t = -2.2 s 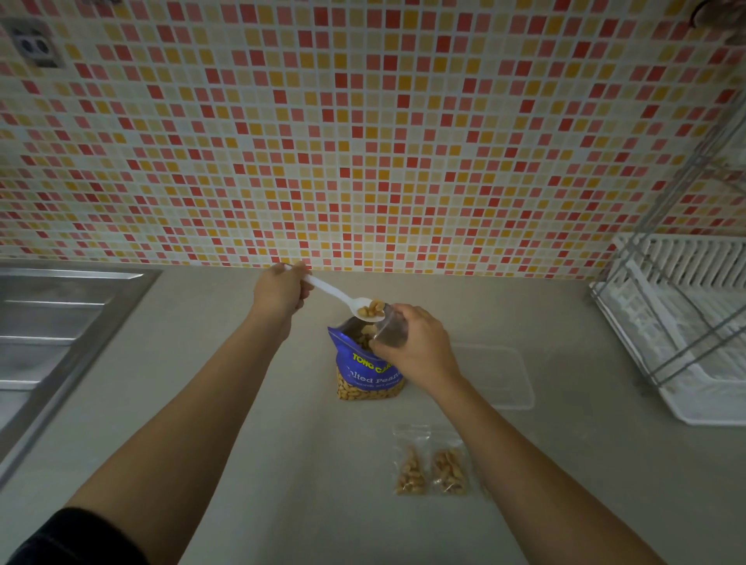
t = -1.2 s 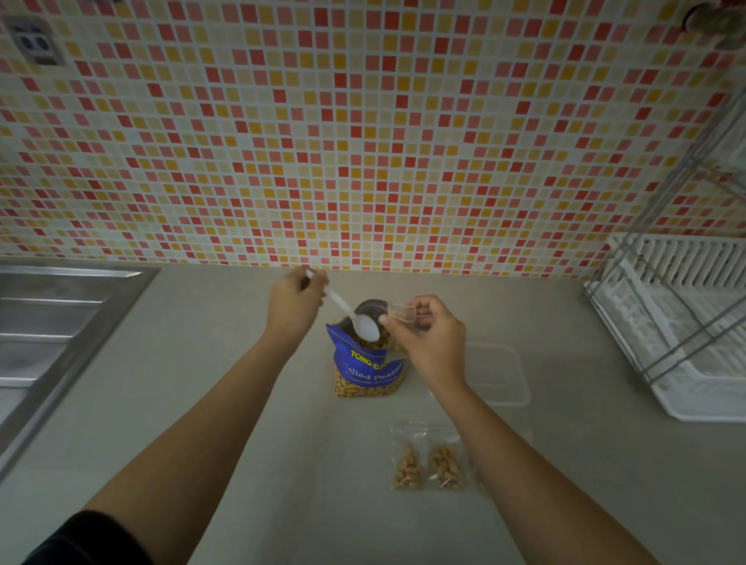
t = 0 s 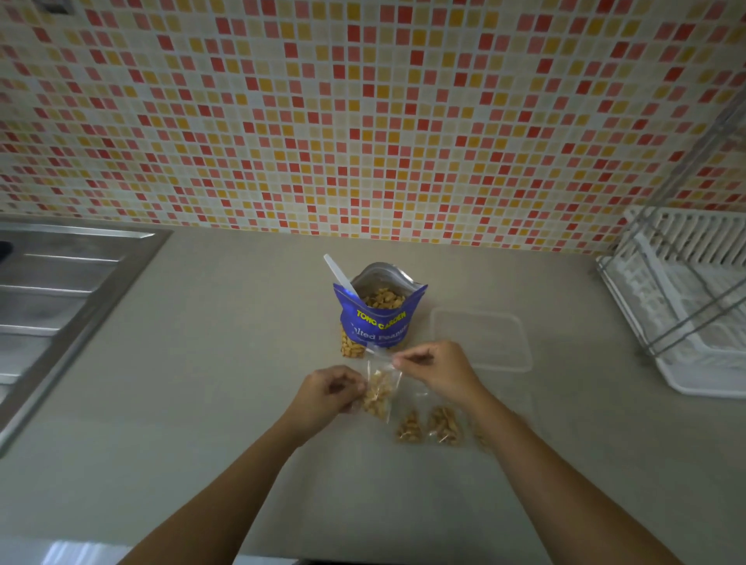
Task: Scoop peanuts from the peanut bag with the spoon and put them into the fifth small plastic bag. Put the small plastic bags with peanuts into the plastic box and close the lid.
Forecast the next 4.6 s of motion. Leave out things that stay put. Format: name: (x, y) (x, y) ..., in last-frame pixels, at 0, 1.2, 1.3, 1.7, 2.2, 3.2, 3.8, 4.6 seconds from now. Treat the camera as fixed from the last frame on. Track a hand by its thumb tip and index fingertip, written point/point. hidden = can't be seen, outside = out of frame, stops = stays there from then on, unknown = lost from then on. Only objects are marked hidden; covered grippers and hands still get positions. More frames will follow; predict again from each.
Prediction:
small zip bag of peanuts: (380, 387) (374, 412) stops
small zip bag of peanuts: hidden (513, 431) (513, 431) (514, 427) (537, 424) (563, 421) (553, 436) (551, 449)
left hand: (362, 388)/(364, 387) (477, 399)/(478, 381) (497, 406)/(490, 399) (506, 439)/(504, 415) (523, 398)/(521, 392) (522, 390)/(517, 391) (529, 427)/(511, 413) (471, 401)/(465, 382)
right hand: (393, 364)/(393, 359) (530, 410)/(523, 400) (535, 416)/(533, 399) (526, 412)/(523, 402) (543, 402)/(547, 396) (553, 397)/(554, 402) (537, 399)/(535, 399) (491, 404)/(493, 390)

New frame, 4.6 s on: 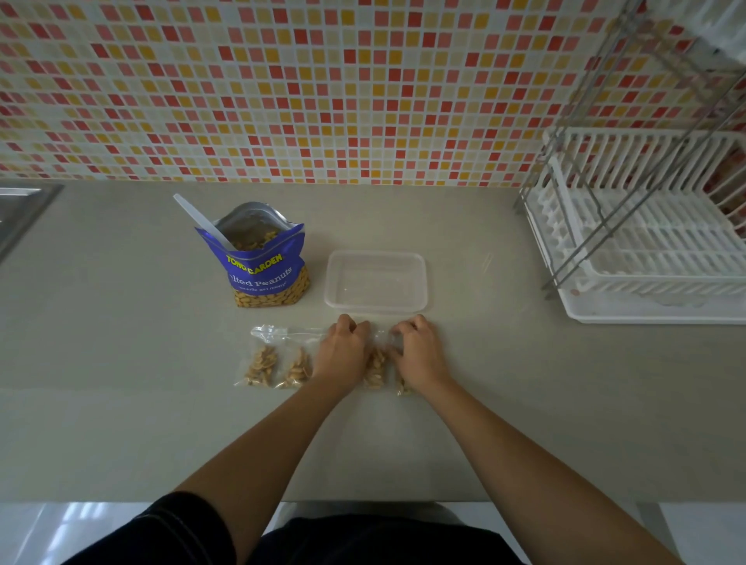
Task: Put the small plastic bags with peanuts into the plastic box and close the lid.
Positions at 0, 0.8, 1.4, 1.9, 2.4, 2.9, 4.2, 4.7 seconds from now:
small zip bag of peanuts: (335, 366) (335, 366) (335, 366) (335, 366) (333, 364) (332, 363) (331, 344) (340, 343)
small zip bag of peanuts: (377, 362) (370, 348) (381, 349) (379, 370) (378, 368) (360, 373) stops
left hand: (364, 342)/(363, 324) (376, 324)/(377, 321) (371, 325)/(369, 327) (368, 331)/(366, 340) (376, 357)/(372, 342) (321, 342)/(325, 334) (343, 318)/(342, 321) (332, 321)/(331, 325)
right hand: (385, 344)/(392, 330) (386, 323)/(386, 324) (395, 327)/(391, 329) (396, 331)/(395, 335) (397, 335)/(399, 339) (356, 338)/(360, 325) (353, 320)/(349, 322) (362, 319)/(360, 323)

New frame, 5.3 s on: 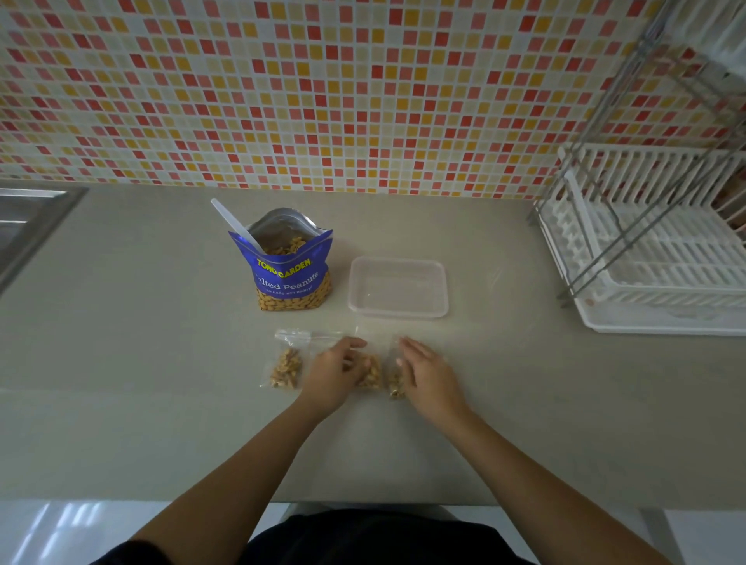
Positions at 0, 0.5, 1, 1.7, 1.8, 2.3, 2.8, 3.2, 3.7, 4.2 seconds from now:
small zip bag of peanuts: hidden hidden (320, 365) (321, 356) (323, 349) (327, 343) (329, 349) (329, 345) (341, 370) (331, 379)
small zip bag of peanuts: (371, 367) (379, 373) (348, 374) stops
left hand: (369, 362)/(365, 344) (371, 360)/(366, 353) (315, 339)/(323, 325) (328, 336)/(325, 332) (325, 334)/(326, 328) (326, 319)/(326, 321) (313, 321)/(309, 324) (321, 355)/(315, 331) (325, 358)/(323, 349) (276, 342)/(279, 324)
right hand: (402, 361)/(399, 347) (401, 373)/(402, 361) (344, 342)/(351, 336) (337, 338)/(336, 337) (338, 333)/(334, 332) (335, 321)/(335, 323) (333, 324)/(331, 328) (347, 322)/(347, 322) (353, 342)/(354, 333) (300, 340)/(311, 328)

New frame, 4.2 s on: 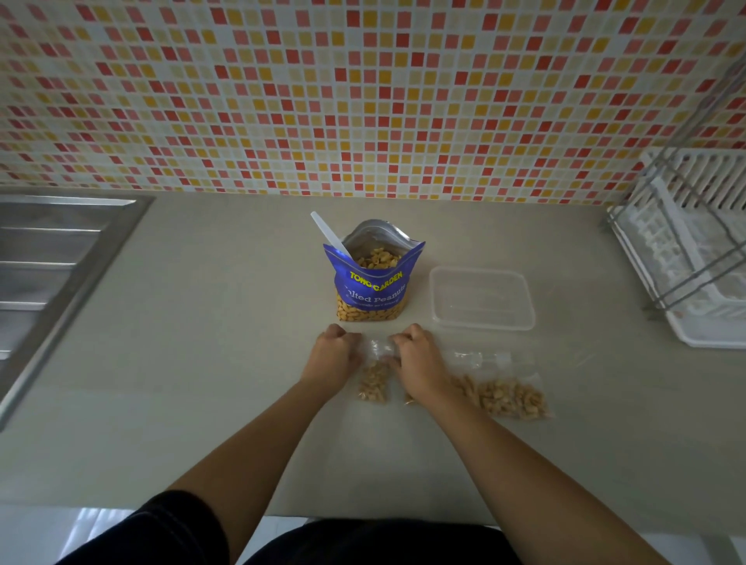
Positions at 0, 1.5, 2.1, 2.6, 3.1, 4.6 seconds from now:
clear plastic box lid: (481, 298) (481, 298) (481, 298) (481, 298) (477, 296) (554, 265)
left hand: (360, 355)/(359, 336) (364, 335)/(359, 339) (373, 373)/(368, 348) (374, 377)/(374, 366) (440, 314)/(428, 292) (516, 245)/(502, 232)
right hand: (383, 353)/(391, 340) (387, 335)/(385, 335) (397, 333)/(398, 338) (399, 346)/(405, 338) (498, 300)/(498, 290) (593, 285)/(607, 265)

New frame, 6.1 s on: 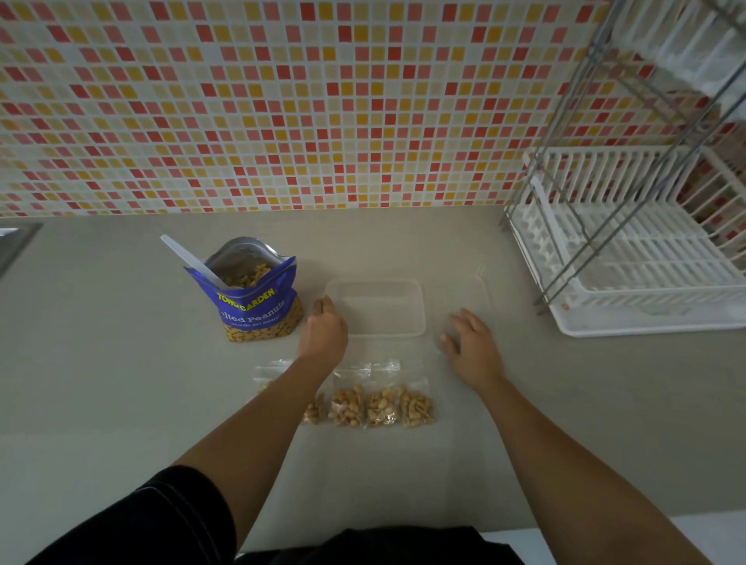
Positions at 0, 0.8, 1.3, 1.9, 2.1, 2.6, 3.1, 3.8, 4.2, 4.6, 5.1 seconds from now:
small zip bag of peanuts: (267, 379) (267, 379) (267, 379) (267, 379) (267, 379) (267, 379) (267, 379) (272, 399) (303, 404) (376, 388) (359, 309)
small zip bag of peanuts: (314, 407) (314, 407) (314, 407) (314, 407) (314, 407) (314, 407) (311, 403) (306, 399) (326, 401) (391, 390) (388, 313)
small zip bag of peanuts: (347, 400) (373, 388) (382, 413) (389, 405) (384, 387) (362, 305) (365, 321) (346, 317) (346, 317) (346, 317) hidden
small zip bag of peanuts: (384, 398) (409, 405) (407, 407) (408, 405) (403, 385) (384, 306) (381, 319) (368, 318) (368, 318) (368, 318) hidden
small zip bag of peanuts: (417, 401) (427, 399) (432, 398) (432, 396) (432, 382) (400, 305) (394, 315) (389, 319) (389, 319) (389, 319) hidden
left hand: (337, 317)/(325, 295) (396, 423)/(396, 409) (381, 404)/(352, 384) (397, 397)/(380, 386) (390, 375)/(383, 366) (356, 296)/(362, 294) (343, 312)/(343, 298) (269, 397)/(267, 389) (305, 419)/(305, 391) (368, 410)/(370, 377) (359, 320)/(359, 314)
right hand: (444, 338)/(451, 319) (426, 414)/(424, 390) (417, 405)/(421, 389) (422, 398)/(439, 371) (419, 377)/(431, 357) (406, 311)/(404, 277) (402, 324)/(402, 309) (310, 403)/(311, 371) (330, 408)/(329, 382) (396, 407)/(385, 369) (401, 325)/(400, 290)

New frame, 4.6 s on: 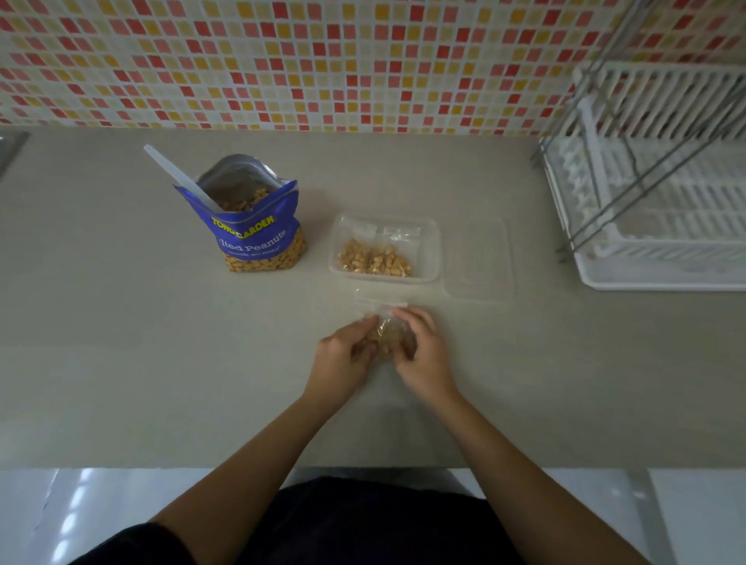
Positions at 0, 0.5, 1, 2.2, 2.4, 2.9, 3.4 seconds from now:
small zip bag of peanuts: (379, 327) (365, 244) (371, 250) stops
small zip bag of peanuts: (394, 330) (397, 250) (405, 256) stops
clear plastic box lid: (479, 259) (479, 259) (479, 259) (473, 189) (435, 207) (390, 241) (384, 248)
left hand: (369, 348)/(373, 316) (365, 256)/(366, 250) (361, 252)/(339, 226) (360, 242)/(340, 222) (373, 231)/(356, 209) (347, 248)/(337, 243) (334, 262)/(325, 243)
right hand: (398, 347)/(390, 309) (410, 265)/(412, 226) (435, 253)/(434, 225) (528, 175)/(527, 166) (495, 179)/(506, 169) (441, 230)/(455, 215) (432, 235)/(445, 216)

